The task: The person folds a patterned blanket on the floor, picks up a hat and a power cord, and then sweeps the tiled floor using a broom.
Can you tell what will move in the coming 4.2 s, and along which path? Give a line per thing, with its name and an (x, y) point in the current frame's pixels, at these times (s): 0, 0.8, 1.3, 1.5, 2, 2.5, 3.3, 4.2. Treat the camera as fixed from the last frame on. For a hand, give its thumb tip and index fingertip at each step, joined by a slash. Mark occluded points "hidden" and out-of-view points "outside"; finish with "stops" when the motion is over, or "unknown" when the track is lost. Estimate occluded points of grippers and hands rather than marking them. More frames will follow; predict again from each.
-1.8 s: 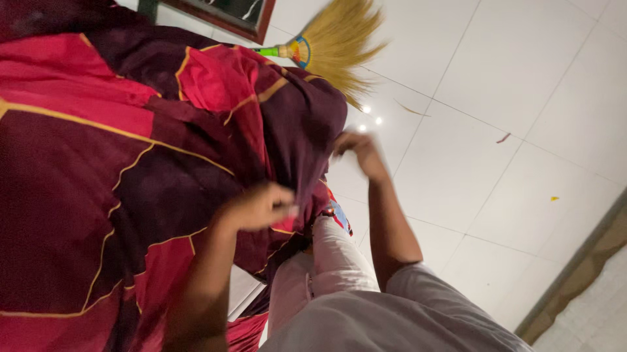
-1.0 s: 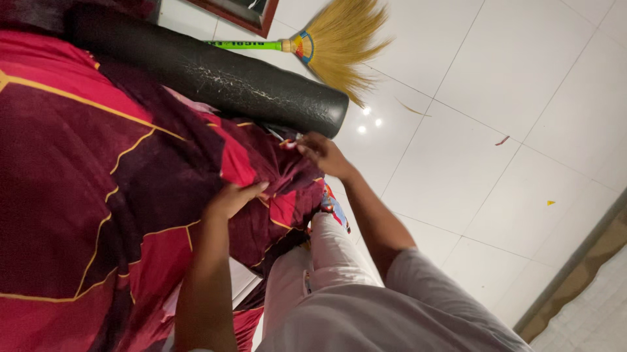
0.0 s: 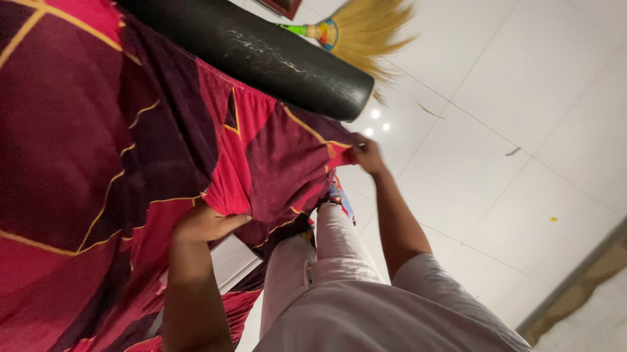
red and maroon patterned blanket: (137, 166) (137, 183) (136, 197) (142, 190) (161, 160) (159, 122) (166, 113) (98, 155)
left hand: (248, 220)/(247, 192) (277, 244)/(275, 236) (297, 197)/(297, 158) (323, 185)/(325, 175) (322, 125)/(313, 119) (320, 6)/outside (285, 43)/(278, 13) (177, 25)/(173, 20)
right hand: (352, 147)/(346, 140) (287, 166)/(279, 156) (324, 205)/(312, 193) (340, 197)/(337, 175) (409, 136)/(410, 135) (367, 50)/(369, 44) (359, 70)/(363, 65) (198, 13)/outside

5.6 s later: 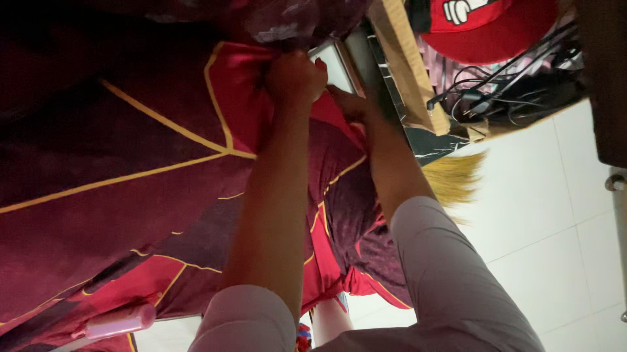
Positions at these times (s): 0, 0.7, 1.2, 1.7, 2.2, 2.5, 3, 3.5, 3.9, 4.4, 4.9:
red and maroon patterned blanket: (171, 205) (201, 228) (191, 243) (180, 270) (192, 248) (173, 248) (94, 306) (59, 343) outside outside outside
left hand: (319, 62)/(301, 63) (328, 203)/(331, 180) (237, 266)/(222, 250) (141, 304)/(127, 291) (137, 272)/(134, 269) (104, 273)/(99, 265) outside/(126, 346) outside outside outside outside
right hand: (335, 92)/(333, 74) (381, 177)/(378, 178) (266, 266)/(265, 245) (257, 201)/(271, 189) (213, 244)/(219, 239) (194, 222)/(194, 213) (158, 337)/(160, 337) outside/(190, 350) outside outside outside

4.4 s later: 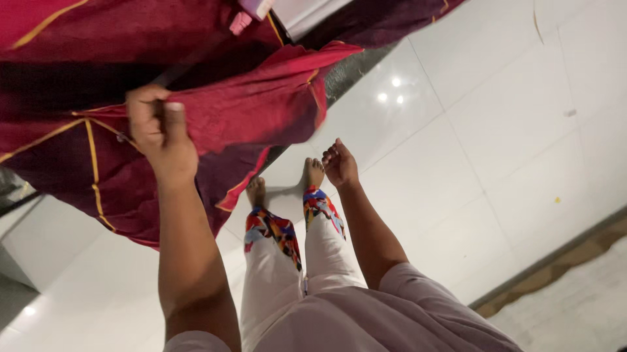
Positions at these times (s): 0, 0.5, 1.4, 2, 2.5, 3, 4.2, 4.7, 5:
red and maroon patterned blanket: (201, 78) (137, 71) (205, 121) (229, 160) (218, 122) (192, 67) outside stops
left hand: (175, 99)/(168, 101) (145, 140)/(136, 135) (346, 200)/(333, 200) outside (259, 265)/(253, 260) (254, 184)/(243, 187) (430, 79)/(425, 78) outside outside
right hand: (338, 137)/(337, 148) (291, 103)/(279, 93) (324, 233)/(328, 237) (359, 184)/(349, 186) (418, 182)/(435, 169) (319, 199)/(323, 189) (496, 66)/(491, 58) outside outside

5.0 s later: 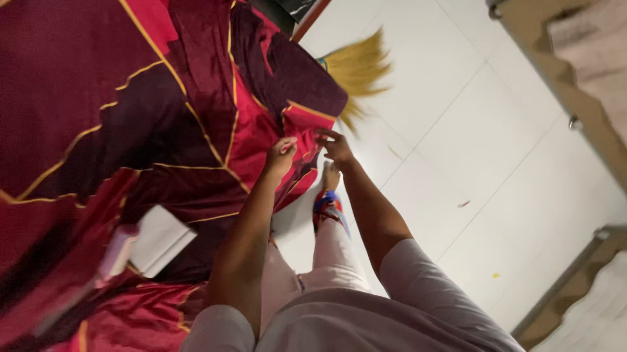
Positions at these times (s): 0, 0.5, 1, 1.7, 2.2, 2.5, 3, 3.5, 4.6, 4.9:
red and maroon patterned blanket: (137, 166) (196, 139) (190, 154) (193, 164) (163, 193) (131, 215) (124, 313) (104, 343) outside outside
left hand: (296, 144)/(296, 138) (335, 113)/(326, 108) (321, 108)/(312, 102) (319, 134)/(310, 121) (287, 157)/(275, 137) (243, 223)/(241, 220) (212, 304)/(211, 298) outside outside outside
right hand: (318, 140)/(316, 132) (366, 107)/(361, 103) (346, 116)/(351, 102) (333, 126)/(335, 121) (319, 141)/(321, 134) (251, 225)/(246, 216) (216, 301)/(213, 294) (181, 350)/(180, 341) outside outside

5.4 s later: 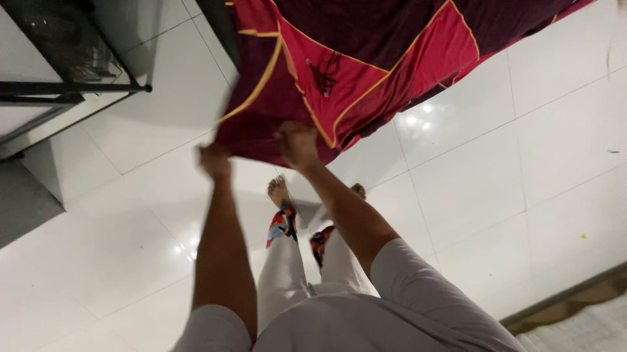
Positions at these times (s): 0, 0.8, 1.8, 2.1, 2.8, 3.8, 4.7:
red and maroon patterned blanket: (358, 54) outside (350, 5) (362, 27) outside stops
left hand: (216, 141)/(217, 144) (234, 14)/(193, 1) outside (172, 2)/outside (244, 0)/outside (468, 158)/(469, 159) outside
right hand: (275, 133)/(277, 134) (249, 19)/outside outside (169, 10)/outside (243, 14)/outside (476, 161)/(473, 154) outside

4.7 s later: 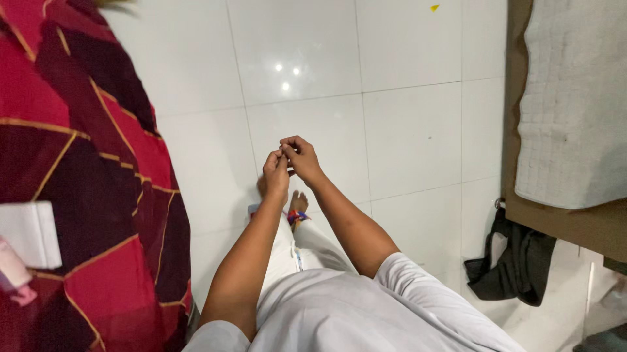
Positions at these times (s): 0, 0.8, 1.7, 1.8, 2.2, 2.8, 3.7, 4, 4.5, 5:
left hand: (283, 155)/(289, 154) outside outside outside outside outside outside outside outside outside
right hand: (284, 147)/(281, 145) outside outside outside outside outside outside outside outside outside

